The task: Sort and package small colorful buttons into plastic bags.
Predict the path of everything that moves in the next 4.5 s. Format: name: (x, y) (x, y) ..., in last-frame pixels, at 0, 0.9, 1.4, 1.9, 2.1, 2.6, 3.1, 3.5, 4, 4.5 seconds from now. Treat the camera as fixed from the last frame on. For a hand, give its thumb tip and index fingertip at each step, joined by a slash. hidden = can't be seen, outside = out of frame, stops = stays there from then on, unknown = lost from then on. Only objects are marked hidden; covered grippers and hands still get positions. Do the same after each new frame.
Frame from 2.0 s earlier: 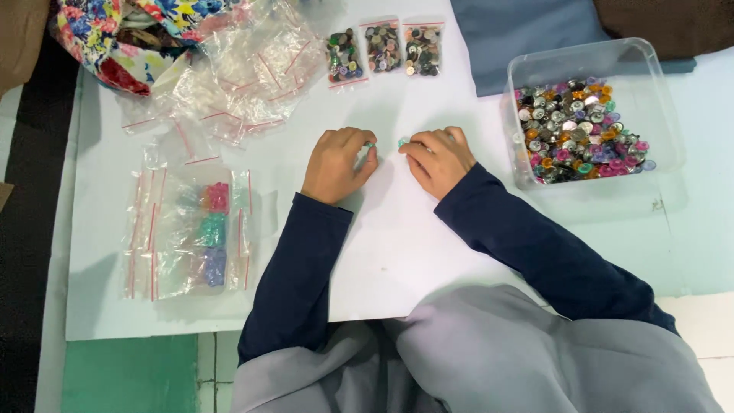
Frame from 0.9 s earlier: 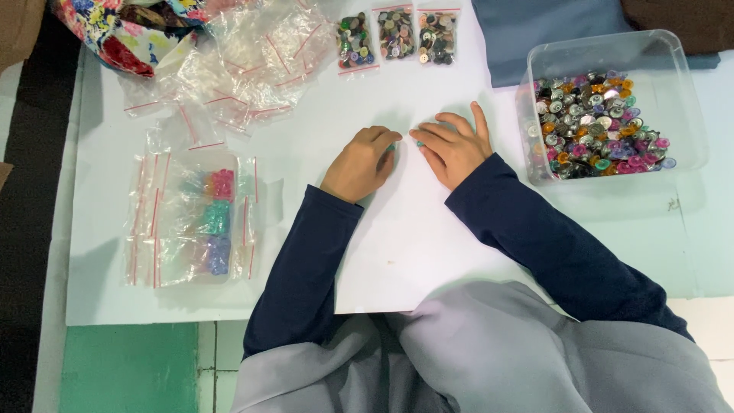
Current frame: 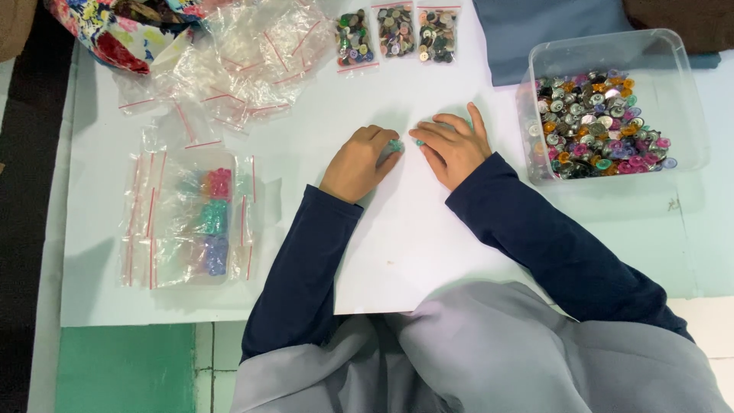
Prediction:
left hand: (395, 152)/(396, 137) (398, 155)/(398, 137) (387, 126)/(388, 113) (574, 177)/(581, 101) (565, 179)/(560, 102) (543, 149)/(550, 119) (563, 129)/(588, 81) (566, 119)/(577, 118) (575, 125)/(585, 108) (575, 135)/(572, 119)
right hand: (420, 145)/(413, 134) (421, 147)/(414, 132) (528, 116)/(519, 81) (581, 170)/(591, 88) (567, 176)/(574, 99) (566, 150)/(578, 110) (588, 115)/(592, 91) (612, 99)/(615, 74) (603, 119)/(590, 89) (597, 126)/(585, 96)

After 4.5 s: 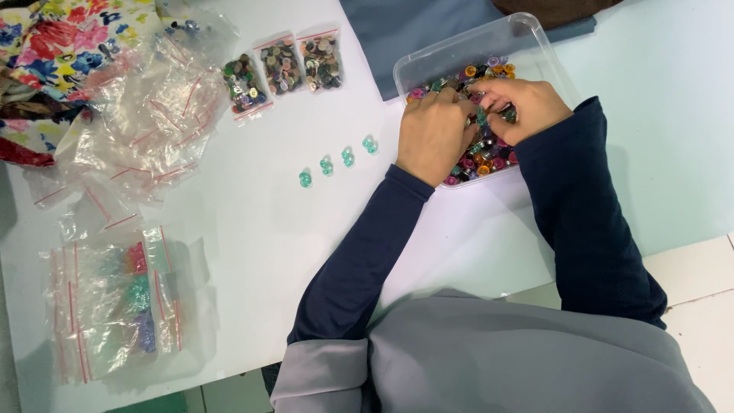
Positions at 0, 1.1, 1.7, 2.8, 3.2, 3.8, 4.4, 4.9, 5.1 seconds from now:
small clear zip bag: hidden hidden hidden hidden hidden (230, 188) (269, 192) (267, 192) (283, 207)
translucent green button: (479, 117) (474, 119) (312, 163) (175, 236) (124, 202) stops
translucent green button: hidden (481, 101) (428, 117) (205, 222) (177, 146) stops
left hand: (474, 129)/(466, 115) (478, 116)/(463, 117) (366, 127)/(357, 117) (282, 196)/(278, 188) (214, 168)/(184, 154) (272, 179)/(270, 175) (269, 194)/(248, 174) (259, 190)/(248, 197) (277, 190)/(267, 188)
right hand: (492, 116)/(473, 89) (486, 105)/(476, 92) (455, 99)/(449, 88) (295, 184)/(284, 172) (311, 168)/(300, 161) (308, 171)/(297, 168) (308, 170)/(298, 168) (286, 190)/(282, 166) (284, 201)/(280, 170)

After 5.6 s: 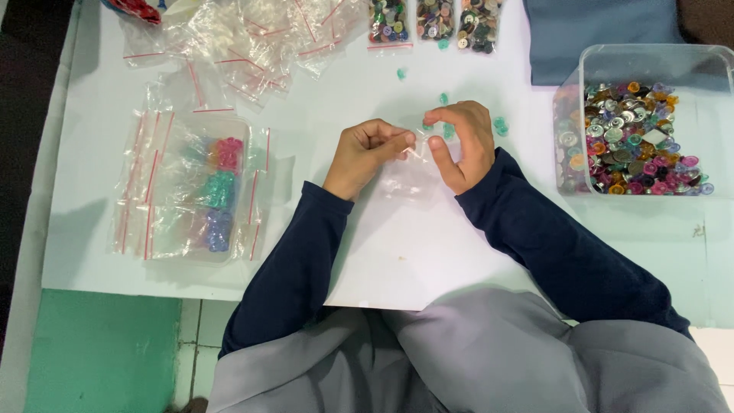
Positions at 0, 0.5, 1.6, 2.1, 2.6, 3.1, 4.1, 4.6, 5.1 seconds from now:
small clear zip bag: (408, 164) (408, 157) (408, 155) (392, 139) (403, 151) (410, 154) (385, 147) (414, 169) (392, 154)
translucent green button: (448, 132) (448, 132) (448, 132) (448, 132) (446, 131) (450, 127) (384, 148) hidden hidden
pair of green buttons: hidden hidden hidden hidden hidden (478, 137) (449, 146) (434, 151) hidden
left hand: (415, 138)/(411, 136) (417, 136)/(418, 127) (416, 143)/(423, 130) (400, 135)/(401, 112) (416, 157)/(419, 125) (416, 151)/(421, 125) (392, 115)/(407, 106) (429, 159)/(441, 148) (397, 120)/(418, 116)
right hand: (433, 137)/(428, 117) (427, 140)/(424, 140) (434, 145)/(425, 138) (446, 127)/(444, 108) (444, 131)/(446, 126) (449, 130)/(448, 120) (464, 141)/(456, 136) (437, 155)/(435, 142) (476, 116)/(472, 116)

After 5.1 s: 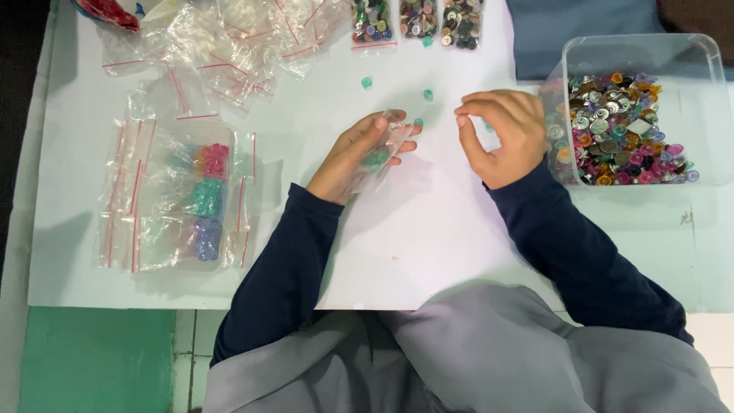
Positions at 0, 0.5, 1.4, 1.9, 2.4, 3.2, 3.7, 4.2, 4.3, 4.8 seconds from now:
small clear zip bag: (380, 154) (383, 156) (377, 154) (376, 152) (377, 155) (398, 171) (380, 154) (339, 135) (338, 133) (351, 137)
translucent green button: (417, 123) (417, 123) (417, 123) hidden hidden (423, 152) hidden hidden hidden hidden
translucent green button: (367, 83) (367, 83) (367, 83) (367, 83) (367, 83) (367, 83) (367, 83) (367, 83) (367, 83) (394, 106)
translucent green button: (428, 94) (428, 94) (428, 94) (412, 112) (415, 125) (422, 152) hidden hidden hidden hidden
pair of green buttons: (489, 125) (469, 132) hidden hidden hidden hidden hidden hidden hidden hidden
left hand: (382, 120)/(404, 115) (394, 127)/(411, 124) (388, 126)/(406, 122) (387, 124)/(403, 120) (390, 127)/(405, 124) (416, 147)/(432, 145) (389, 123)/(405, 116) (326, 91)/(355, 84) (325, 91)/(356, 82) (348, 98)/(368, 91)
right hand: (461, 113)/(457, 113) (467, 139)/(461, 128) (421, 142)/(440, 83) (420, 134)/(416, 110) (417, 141)/(413, 143) (426, 151)/(432, 141) (425, 135)/(426, 114) (392, 81)/(409, 43) (397, 74)/(409, 42) (375, 117)/(368, 108)

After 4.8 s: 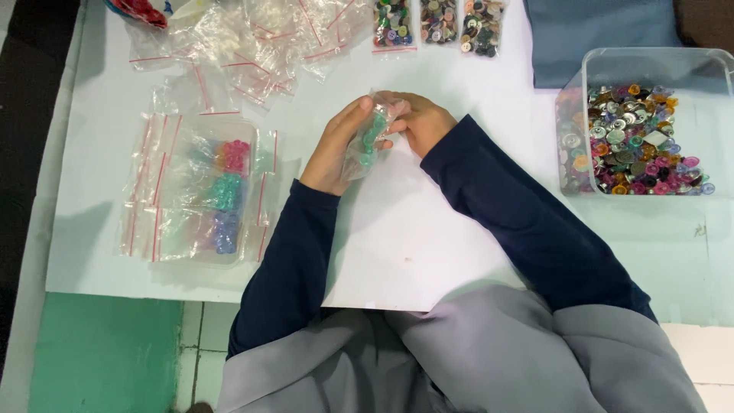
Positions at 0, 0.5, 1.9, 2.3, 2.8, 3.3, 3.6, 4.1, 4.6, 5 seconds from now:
small clear zip bag: (370, 135) (413, 154) (438, 111) (427, 125) (428, 120) (429, 127) (428, 131) (435, 133) (446, 128) (449, 124)
translucent green button: (413, 106) (442, 131) hidden hidden hidden hidden hidden hidden hidden hidden
left hand: (371, 97)/(389, 92) (426, 146)/(436, 127) (420, 142)/(421, 128) (419, 146)/(419, 144) (429, 161)/(417, 156) (425, 164)/(420, 162) (422, 167)/(415, 167) (428, 165)/(419, 155) (427, 160)/(422, 152) (425, 148)/(423, 139)
right hand: (391, 118)/(385, 109) (449, 136)/(445, 123) (432, 139)/(435, 135) (426, 152)/(430, 147) (432, 145)/(431, 140) (433, 151)/(433, 146) (428, 156)/(429, 145) (434, 145)/(436, 141) (431, 146)/(431, 138) (431, 140)/(433, 135)

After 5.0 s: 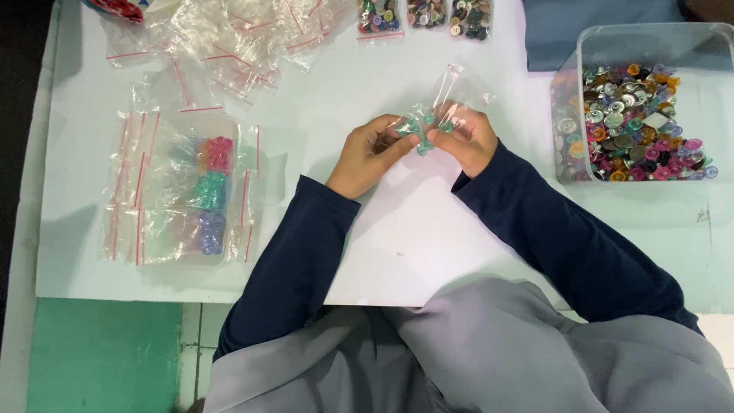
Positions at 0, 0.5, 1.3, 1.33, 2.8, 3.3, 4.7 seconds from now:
small clear zip bag: (440, 112) (439, 113) (434, 113) (434, 113) (435, 118) (432, 115) (420, 114)
left hand: (416, 139)/(414, 130) (421, 148)/(414, 125) (417, 154)/(412, 136) (417, 154)/(413, 136) (417, 137)/(417, 128) (416, 141)/(414, 142) (418, 147)/(401, 135)
right hand: (422, 131)/(424, 125) (421, 134)/(424, 122) (428, 138)/(427, 118) (428, 140)/(427, 118) (423, 137)/(419, 109) (425, 143)/(423, 119) (439, 127)/(429, 113)

